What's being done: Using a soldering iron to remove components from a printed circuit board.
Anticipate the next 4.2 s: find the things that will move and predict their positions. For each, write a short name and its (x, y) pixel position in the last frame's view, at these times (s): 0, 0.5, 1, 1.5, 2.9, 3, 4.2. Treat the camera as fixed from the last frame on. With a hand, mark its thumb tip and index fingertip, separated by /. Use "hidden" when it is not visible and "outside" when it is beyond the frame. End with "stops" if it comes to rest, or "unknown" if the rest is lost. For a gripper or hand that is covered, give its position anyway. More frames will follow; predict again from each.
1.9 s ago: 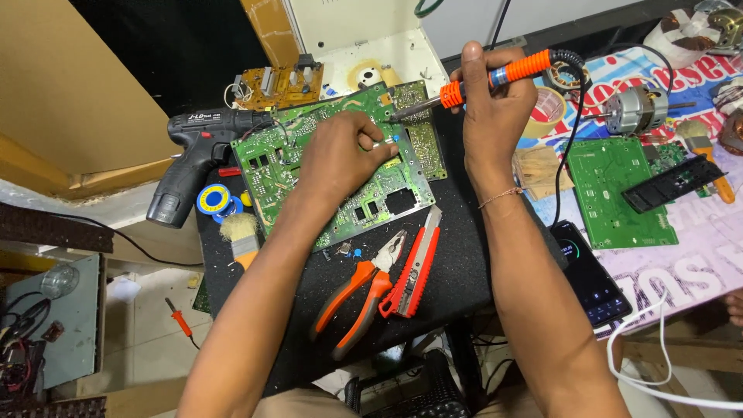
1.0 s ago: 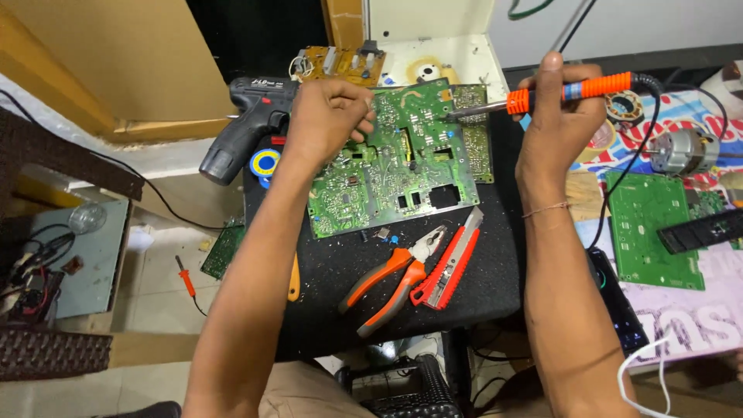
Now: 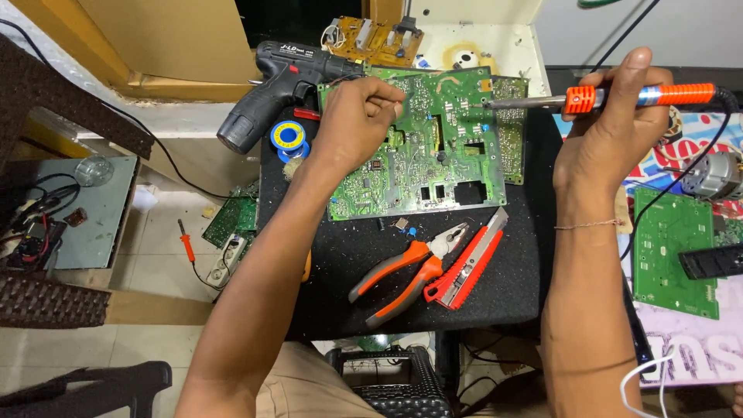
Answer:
orange soldering iron: (597, 99) (586, 100) (547, 109) (541, 110) (567, 112) (568, 112) (574, 110)
small dark red component: hidden hidden hidden (376, 210) (388, 222) stops
left hand: (391, 114)/(398, 102) (398, 112)/(405, 103) (404, 117)/(413, 116) (402, 113)/(413, 115) (423, 127)/(427, 132) (426, 125)/(428, 131) (445, 164)/(448, 152)
right hand: (645, 62)/(624, 80) (629, 59)/(614, 79) (559, 68)/(565, 88) (547, 72)/(555, 94) (587, 65)/(591, 91) (589, 64)/(592, 90) (598, 62)/(597, 90)

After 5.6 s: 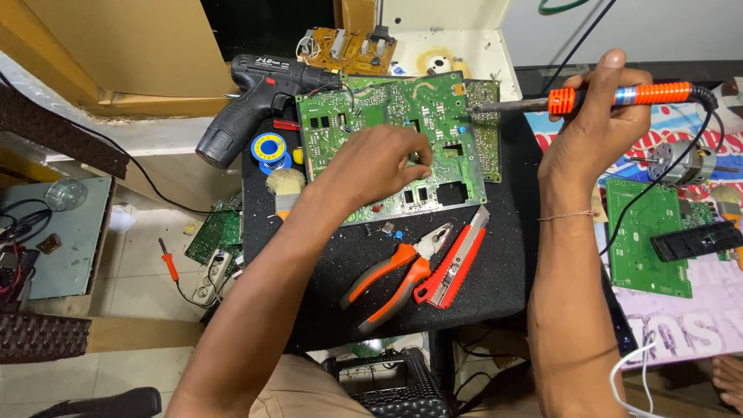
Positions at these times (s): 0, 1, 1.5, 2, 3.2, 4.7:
orange soldering iron: (578, 100) (572, 100) (572, 100) (572, 100) (533, 98) (528, 88)
left hand: (424, 169)/(422, 166) (422, 163)/(420, 162) (407, 162)/(418, 165) (416, 128)/(416, 138) (380, 103)/(384, 97) (368, 102)/(373, 97)
right hand: (617, 57)/(600, 88) (606, 55)/(595, 85) (607, 56)/(594, 87) (608, 55)/(595, 87) (551, 64)/(550, 81) (542, 67)/(548, 70)

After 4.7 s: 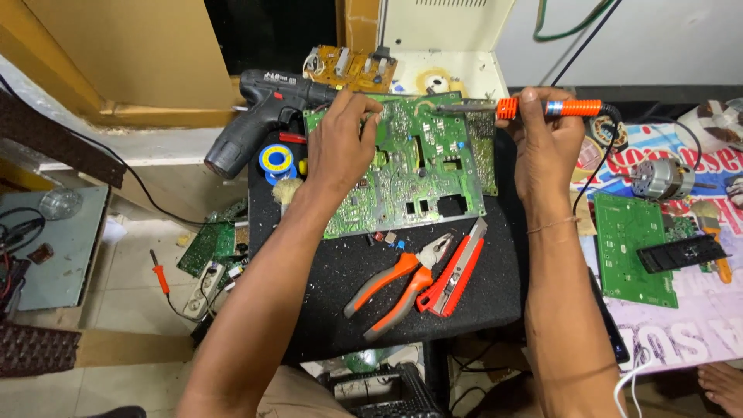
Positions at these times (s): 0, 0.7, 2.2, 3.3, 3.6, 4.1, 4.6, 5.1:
left hand: (373, 118)/(378, 112) (351, 103)/(358, 100) (348, 110)/(351, 104) stops

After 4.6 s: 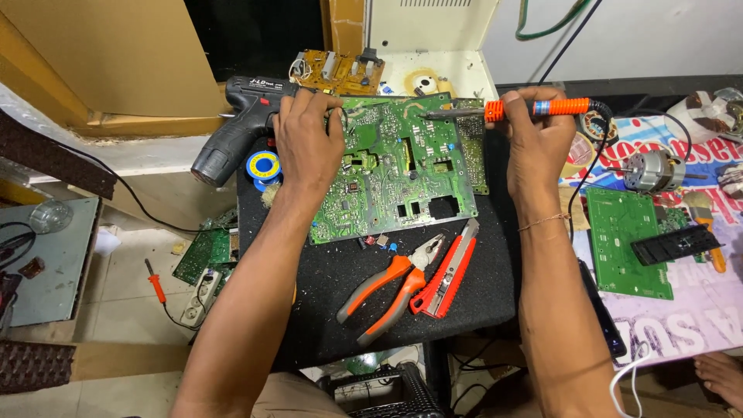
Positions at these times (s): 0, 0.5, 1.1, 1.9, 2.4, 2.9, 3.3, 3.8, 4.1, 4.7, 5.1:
orange soldering iron: (506, 110) (507, 111) (507, 110) (504, 107) (503, 106) (490, 109) (502, 107) stops

